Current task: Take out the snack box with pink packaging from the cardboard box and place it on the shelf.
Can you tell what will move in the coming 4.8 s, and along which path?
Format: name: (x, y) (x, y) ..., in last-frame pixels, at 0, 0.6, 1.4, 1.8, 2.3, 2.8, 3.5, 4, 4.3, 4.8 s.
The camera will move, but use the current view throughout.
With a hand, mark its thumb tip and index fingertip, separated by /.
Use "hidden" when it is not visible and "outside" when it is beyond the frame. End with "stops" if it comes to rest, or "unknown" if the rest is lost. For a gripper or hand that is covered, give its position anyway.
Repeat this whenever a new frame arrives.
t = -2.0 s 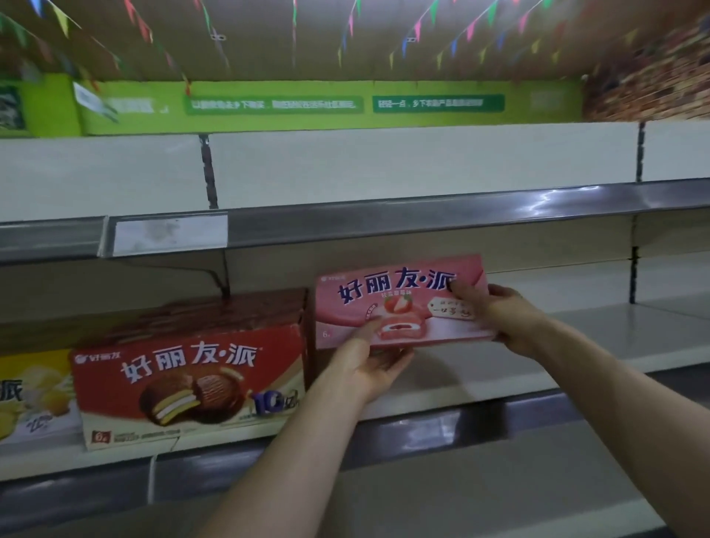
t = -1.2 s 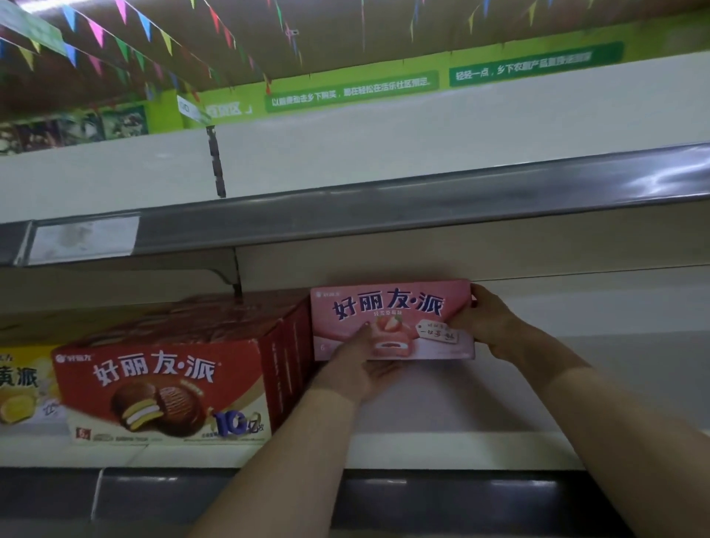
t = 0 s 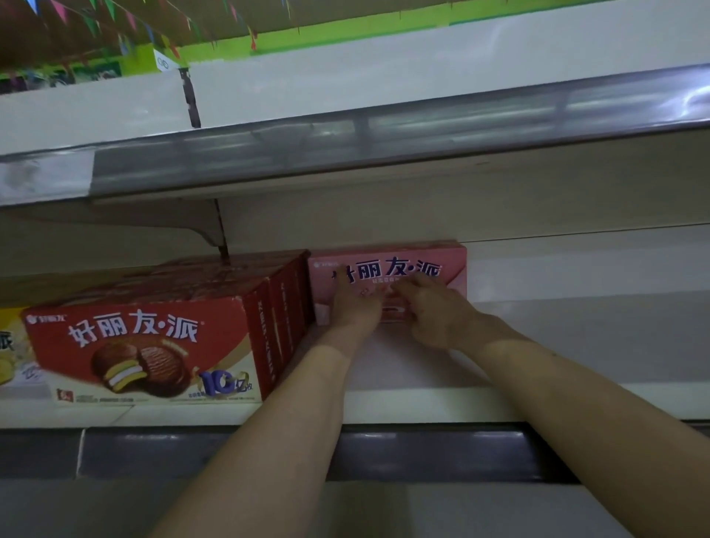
pink strawberry pie box: (388, 284) (372, 290) stops
left hand: (384, 287)/(348, 268) (436, 297)/(444, 285) unknown
right hand: (411, 318)/(387, 285) (467, 335)/(462, 321) unknown

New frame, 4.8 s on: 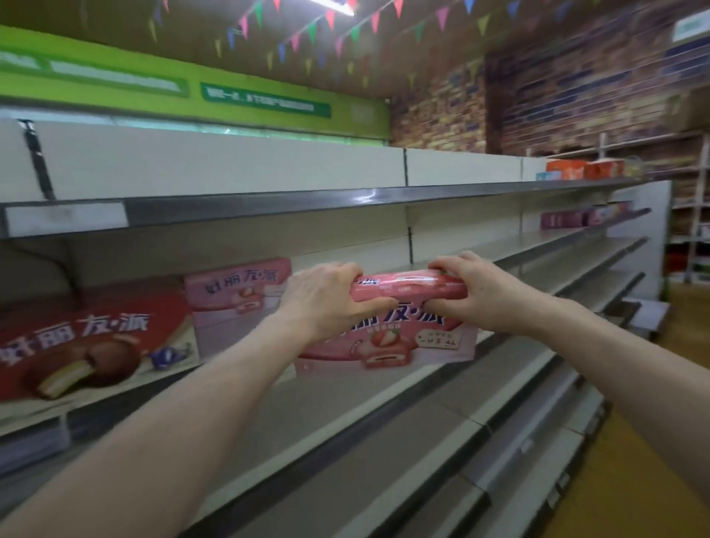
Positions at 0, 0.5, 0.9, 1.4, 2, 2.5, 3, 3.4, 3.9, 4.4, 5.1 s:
pink strawberry pie box: (386, 324) (296, 288) (274, 285) (262, 290) (256, 289) (254, 288) (249, 296) (249, 296) hidden hidden hidden
left hand: (395, 299)/(362, 284) (303, 265)/(271, 254) (283, 263)/(252, 262) (268, 272)/(238, 268) (254, 307)/(240, 256) (246, 304)/(233, 265) (292, 294)/(286, 275) (415, 342)/(408, 318) outside unknown
right hand: (421, 303)/(423, 260) (323, 265)/(326, 236) (298, 264)/(296, 241) (282, 273)/(283, 265) (283, 283)/(272, 256) (276, 296)/(262, 277) (311, 299)/(308, 291) (415, 345)/(420, 333) outside unknown

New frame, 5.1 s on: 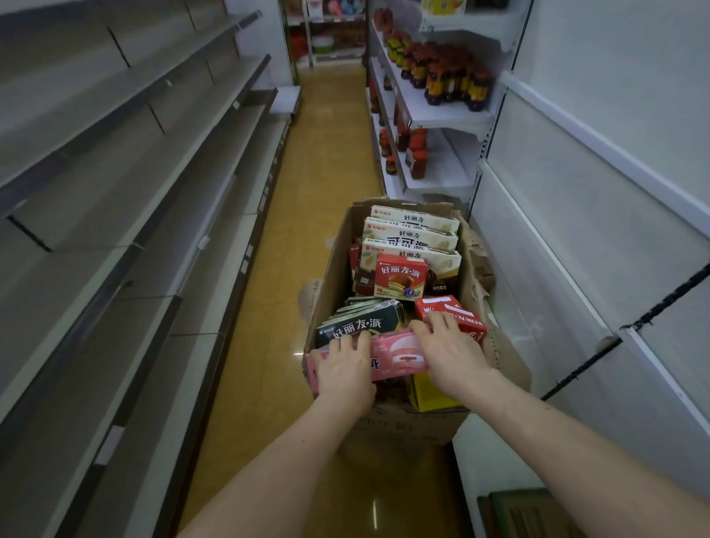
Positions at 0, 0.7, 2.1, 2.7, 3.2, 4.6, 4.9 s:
pink strawberry pie box: (375, 359) (310, 259) hidden hidden hidden outside outside
left hand: (374, 379)/(366, 328) (292, 246)/(257, 219) unknown
right hand: (420, 363)/(411, 315) (318, 228)/(348, 180) unknown

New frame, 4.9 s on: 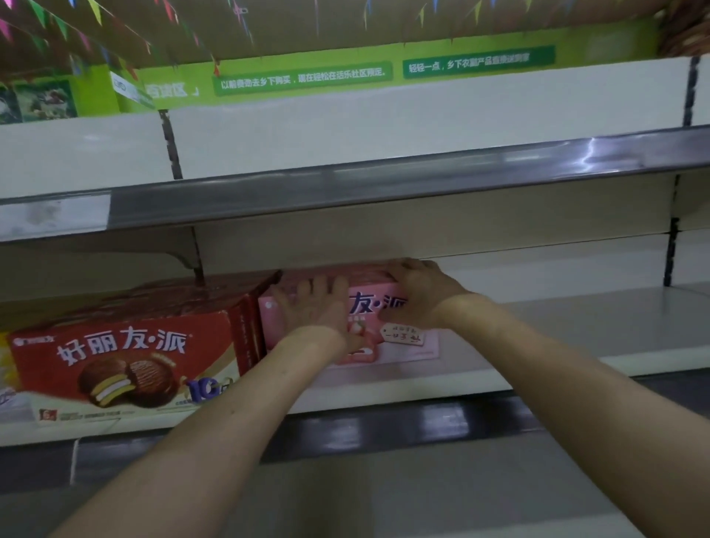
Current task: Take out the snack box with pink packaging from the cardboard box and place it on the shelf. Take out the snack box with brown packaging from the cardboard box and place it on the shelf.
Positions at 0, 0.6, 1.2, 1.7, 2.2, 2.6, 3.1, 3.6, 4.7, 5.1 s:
left hand: (367, 330)/(340, 277) (446, 343)/(449, 318) unknown
right hand: (377, 315)/(385, 268) (473, 365)/(470, 348) unknown

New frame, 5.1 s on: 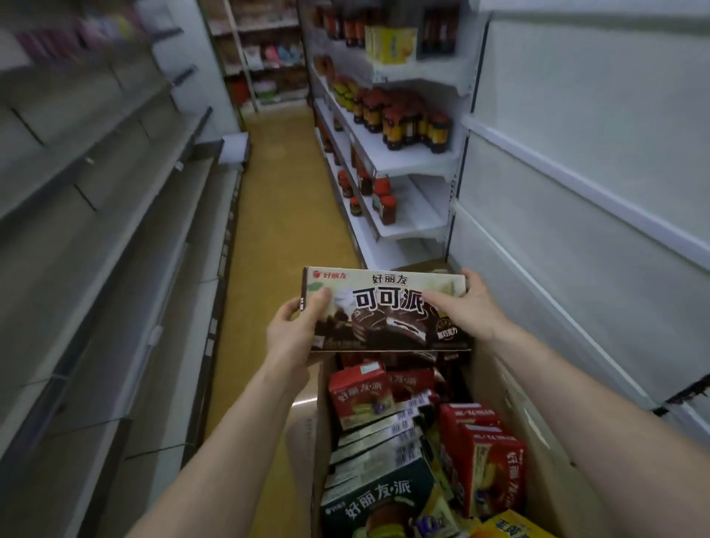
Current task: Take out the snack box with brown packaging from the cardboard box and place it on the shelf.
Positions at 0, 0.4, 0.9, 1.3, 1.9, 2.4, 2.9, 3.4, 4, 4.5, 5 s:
brown and cream cocoa pie box: (386, 310) (319, 260) (23, 188) outside hidden hidden hidden hidden hidden hidden hidden
left hand: (330, 293)/(315, 302) (218, 252)/(200, 260) outside unknown
right hand: (419, 294)/(452, 274) (373, 239)/(383, 256) outside/(77, 156) unknown

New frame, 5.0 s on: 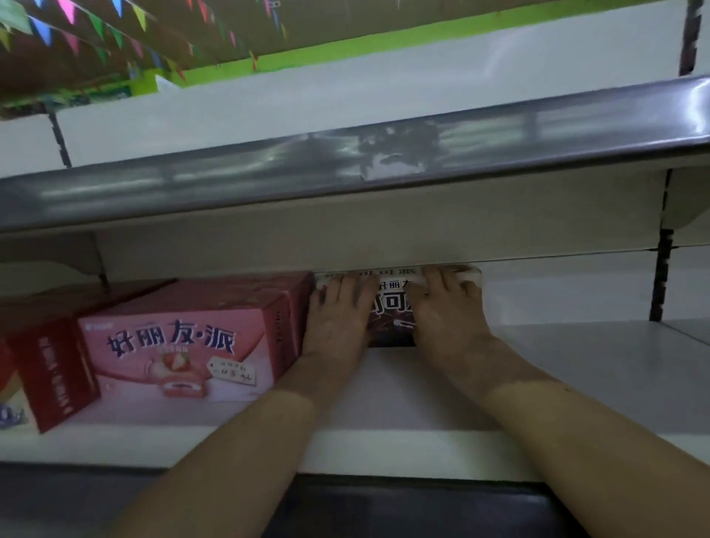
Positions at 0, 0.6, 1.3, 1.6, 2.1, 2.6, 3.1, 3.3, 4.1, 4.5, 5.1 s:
brown and cream cocoa pie box: (396, 307) (484, 313) (567, 388) hidden hidden hidden hidden hidden hidden hidden hidden
left hand: (354, 344)/(364, 280) (343, 341)/(316, 315) unknown
right hand: (421, 320)/(409, 278) (396, 332)/(369, 313) unknown

